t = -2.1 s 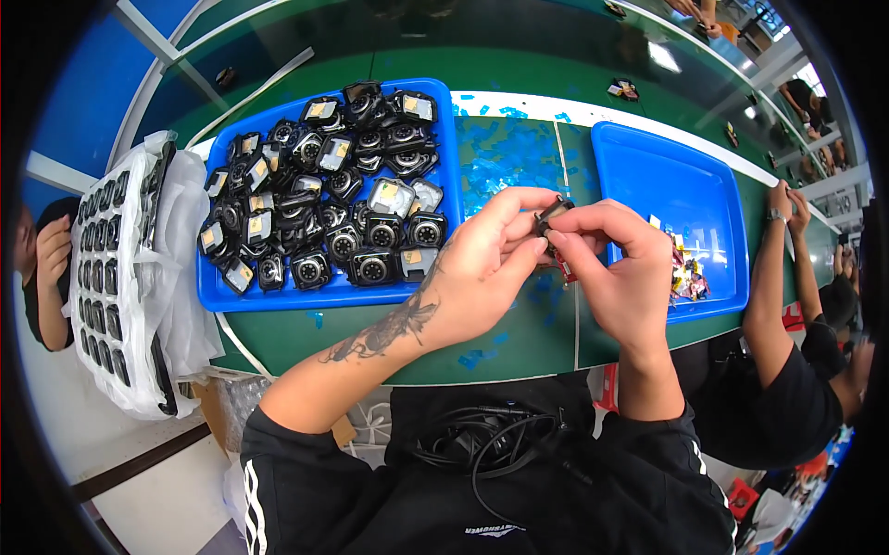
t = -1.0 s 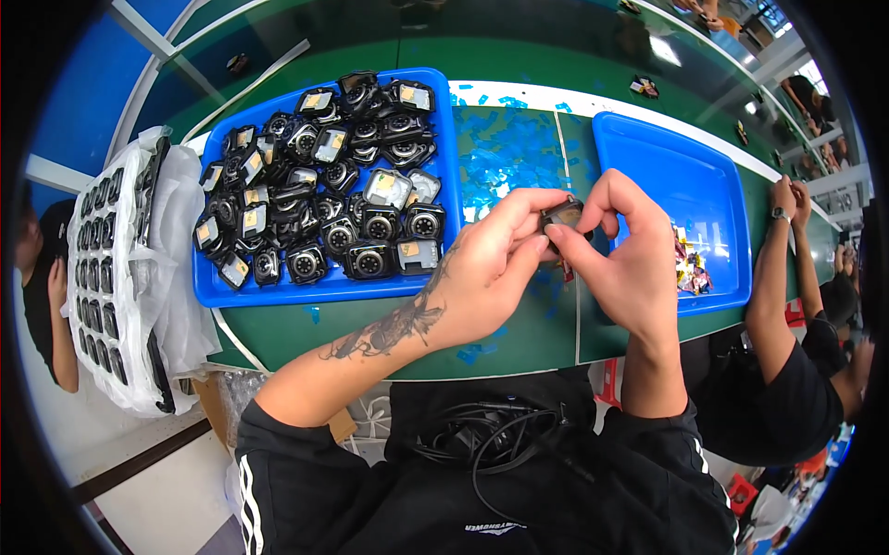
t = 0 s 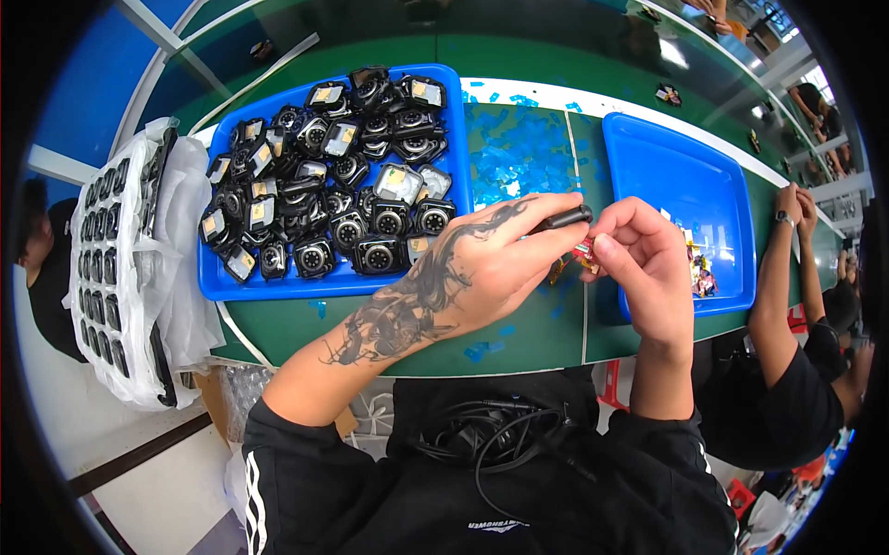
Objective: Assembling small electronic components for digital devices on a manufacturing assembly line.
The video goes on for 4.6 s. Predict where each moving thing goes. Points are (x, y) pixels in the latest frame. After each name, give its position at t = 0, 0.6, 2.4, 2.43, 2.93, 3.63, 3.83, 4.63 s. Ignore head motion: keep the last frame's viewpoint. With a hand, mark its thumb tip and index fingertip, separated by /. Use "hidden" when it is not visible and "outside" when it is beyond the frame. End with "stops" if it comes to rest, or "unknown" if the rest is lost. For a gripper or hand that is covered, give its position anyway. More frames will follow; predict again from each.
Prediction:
black smartwatch case: (563, 219) (561, 224) (552, 63) stops
red circuit board with battery: (579, 254) (582, 253) (562, 58) stops
black smartwatch case: (397, 185) (397, 185) (445, 152) (449, 152) (499, 183) (530, 189) stops
left hand: (554, 248)/(579, 223) (561, 264)/(575, 237) (456, 142)/(450, 123) (464, 145)/(460, 122) (503, 177)/(512, 173) (546, 234)/(563, 218) (545, 237)/(559, 224) (543, 239)/(557, 224)
right hand: (596, 240)/(592, 236) (587, 257)/(605, 225) (599, 63)/(603, 59) (609, 66)/(610, 63) (674, 265)/(681, 258) (678, 210)/(679, 203) (683, 213)/(684, 212) (650, 227)/(666, 213)

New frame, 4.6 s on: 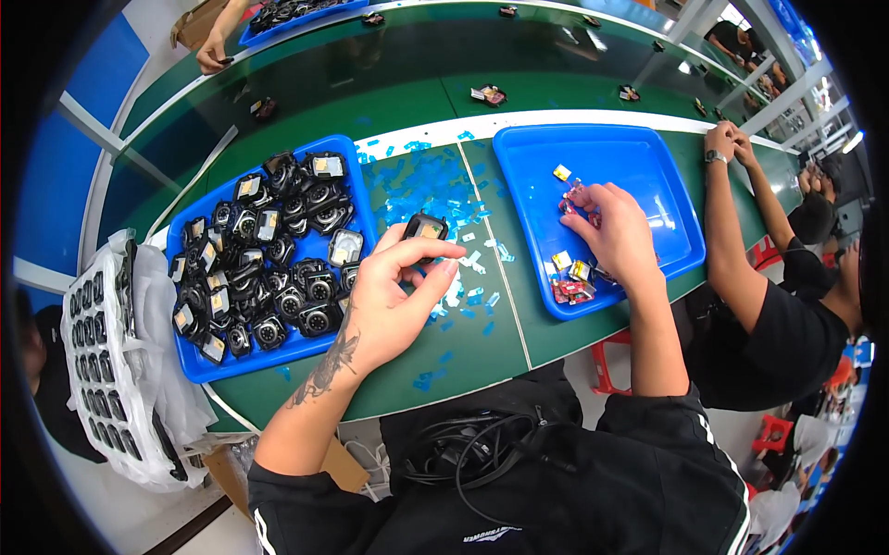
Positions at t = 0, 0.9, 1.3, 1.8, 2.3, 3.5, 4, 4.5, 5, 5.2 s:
black smartwatch case: (425, 233) (427, 231) (425, 234) (430, 234) (429, 230) (432, 255) (432, 243) (433, 241) (424, 231) (438, 241)
red circuit board with battery: hidden hidden (569, 203) (564, 193) (546, 248) (463, 262) (463, 255) (467, 259) (456, 240) (462, 270)
left hand: (451, 269)/(462, 252) (455, 267)/(463, 251) (455, 268)/(462, 251) (453, 270)/(462, 257) (475, 286)/(470, 248) (465, 297)/(464, 277) (461, 274)/(459, 257) (461, 271)/(458, 256) (448, 255)/(453, 249) (459, 264)/(468, 261)
right hand: (570, 222)/(583, 202) (634, 191)/(622, 189) (632, 192)/(631, 177) (575, 200)/(579, 188) (566, 237)/(558, 240) (471, 269)/(475, 251) (466, 253)/(478, 248) (469, 247)/(478, 239) (487, 247)/(475, 223) (469, 256)/(457, 238)

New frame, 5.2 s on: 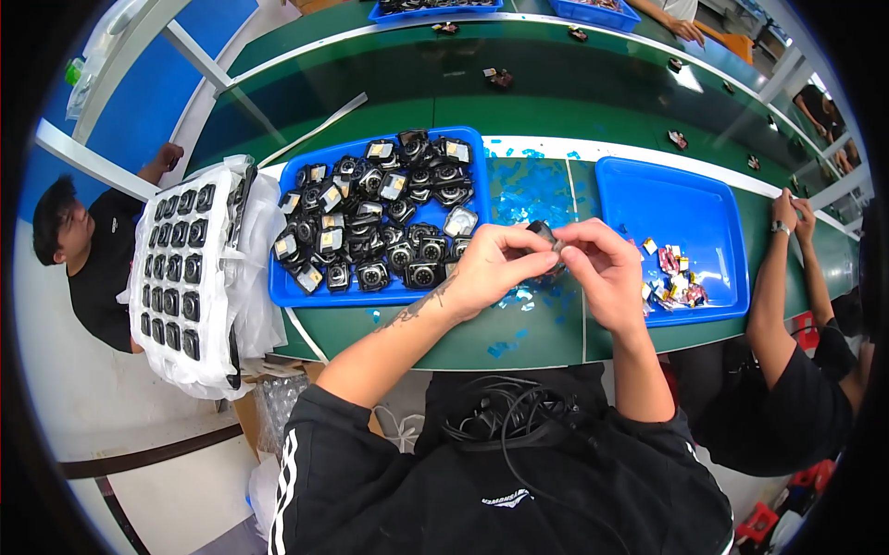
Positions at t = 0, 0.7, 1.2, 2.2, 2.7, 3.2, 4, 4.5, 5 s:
black smartwatch case: (540, 236) (538, 211) (549, 213) (550, 211) (555, 230) (558, 234) (561, 236) (567, 233) (553, 228)
red circuit board with battery: (553, 264) (536, 238) (541, 250) (558, 240) (560, 254) (565, 265) (553, 252) (554, 246) (539, 232)
left hand: (553, 258)/(559, 258) (527, 225)/(532, 208) (538, 237)/(543, 204) (538, 233)/(537, 197) (545, 261)/(558, 242) (541, 266)/(562, 245) (555, 265)/(564, 244) (551, 258)/(561, 220) (550, 252)/(537, 192)
right hand: (562, 253)/(557, 236) (550, 231)/(553, 218) (553, 229)/(555, 222) (577, 241)/(587, 226) (573, 259)/(575, 248) (583, 262)/(582, 252) (568, 262)/(582, 239) (565, 253)/(584, 233) (563, 243)/(576, 204)

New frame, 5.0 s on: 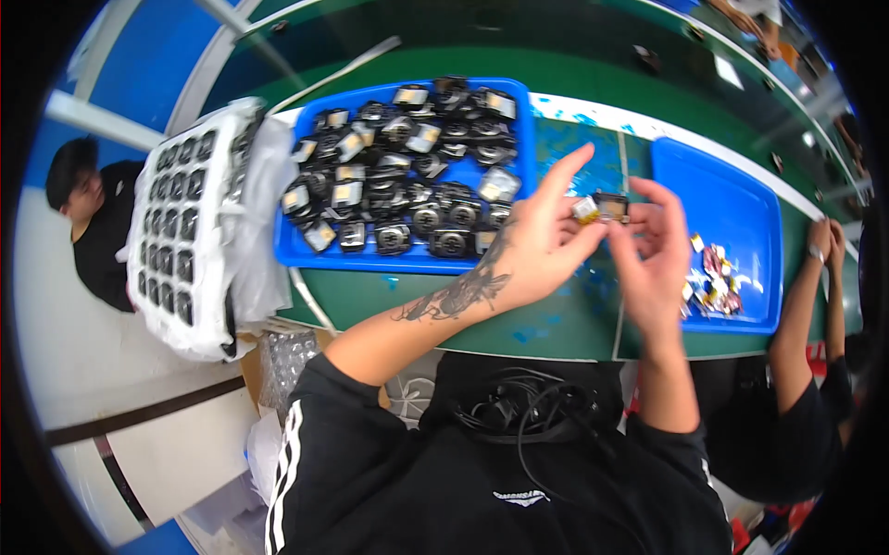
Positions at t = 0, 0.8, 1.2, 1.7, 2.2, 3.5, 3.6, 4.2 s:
black smartwatch case: (608, 210) (669, 98) stops
red circuit board with battery: (593, 212) (663, 98) stops
black smartwatch case: hidden (572, 202) (604, 214) (618, 213) (584, 228) (582, 220) (581, 221) (593, 235)
left hand: (599, 235)/(590, 164) (558, 220)/(577, 214) (587, 243)/(590, 196) (585, 229)/(579, 166) (585, 212)/(598, 215) (606, 242)/(604, 247) (607, 246)/(604, 254) (611, 255)/(621, 260)
right hand: (612, 226)/(632, 185) (592, 169)/(575, 207) (595, 223)/(584, 224) (598, 236)/(606, 189) (683, 221)/(687, 204) (625, 235)/(618, 201) (619, 238)/(611, 205) (630, 251)/(628, 230)

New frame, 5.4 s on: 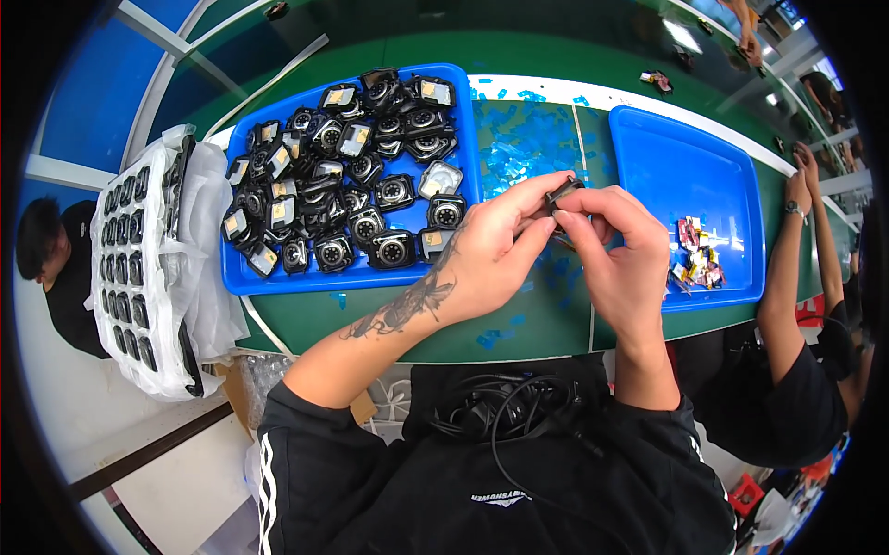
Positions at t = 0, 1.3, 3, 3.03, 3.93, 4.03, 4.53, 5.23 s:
black smartwatch case: (561, 193) (566, 180) (568, 219) (565, 219) (568, 216) stops
red circuit board with battery: (563, 236) (598, 242) (598, 240) (597, 237) (583, 222) (583, 223) (583, 223) (573, 213)
left hand: (550, 226)/(565, 177) (544, 222)/(577, 196) (562, 255)/(564, 242) (560, 256)/(562, 242) (567, 250)/(576, 184) (567, 250)/(576, 184) (568, 248)/(579, 187) (564, 244)/(563, 172)
right hand: (565, 215)/(567, 202) (574, 234)/(586, 230) (597, 249)/(597, 253) (594, 251)/(595, 253) (583, 245)/(596, 224) (584, 246)/(598, 228) (589, 244)/(602, 229) (579, 233)/(601, 201)

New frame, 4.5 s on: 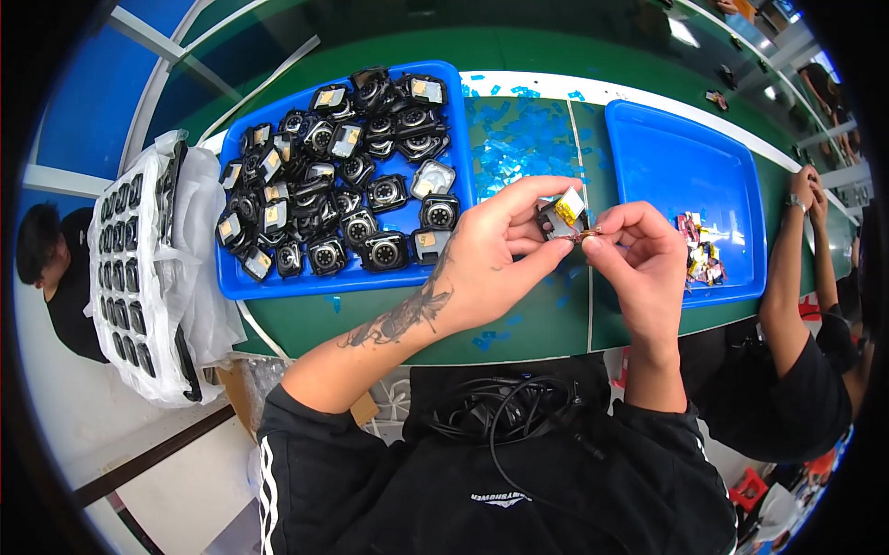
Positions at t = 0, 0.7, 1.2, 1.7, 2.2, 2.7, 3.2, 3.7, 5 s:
black smartwatch case: (561, 219) (562, 214) (514, 205) (540, 54) (609, 58) stops
red circuit board with battery: (576, 222) (565, 213) (509, 201) (528, 50) (601, 54) stops
black smartwatch case: (433, 180) (433, 180) (433, 180) (467, 184) (507, 189) (537, 204) (508, 192) (551, 199) (546, 206)
red circuit board with battery: hidden hidden hidden hidden hidden hidden (685, 229) (588, 239) (560, 237)
left hand: (563, 247)/(574, 184) (559, 243)/(557, 169) (552, 216)/(546, 158) (440, 183)/(423, 148) (510, 181)/(506, 164) (537, 212)/(535, 168) (524, 202)/(524, 171) (568, 247)/(575, 241) (562, 235)/(562, 233)
right hand: (585, 242)/(598, 227) (575, 231)/(597, 198) (564, 213)/(571, 156) (544, 58)/(558, 41) (679, 250)/(679, 240) (669, 280)/(672, 264) (697, 220)/(709, 221) (589, 231)/(602, 226) (610, 230)/(602, 203)

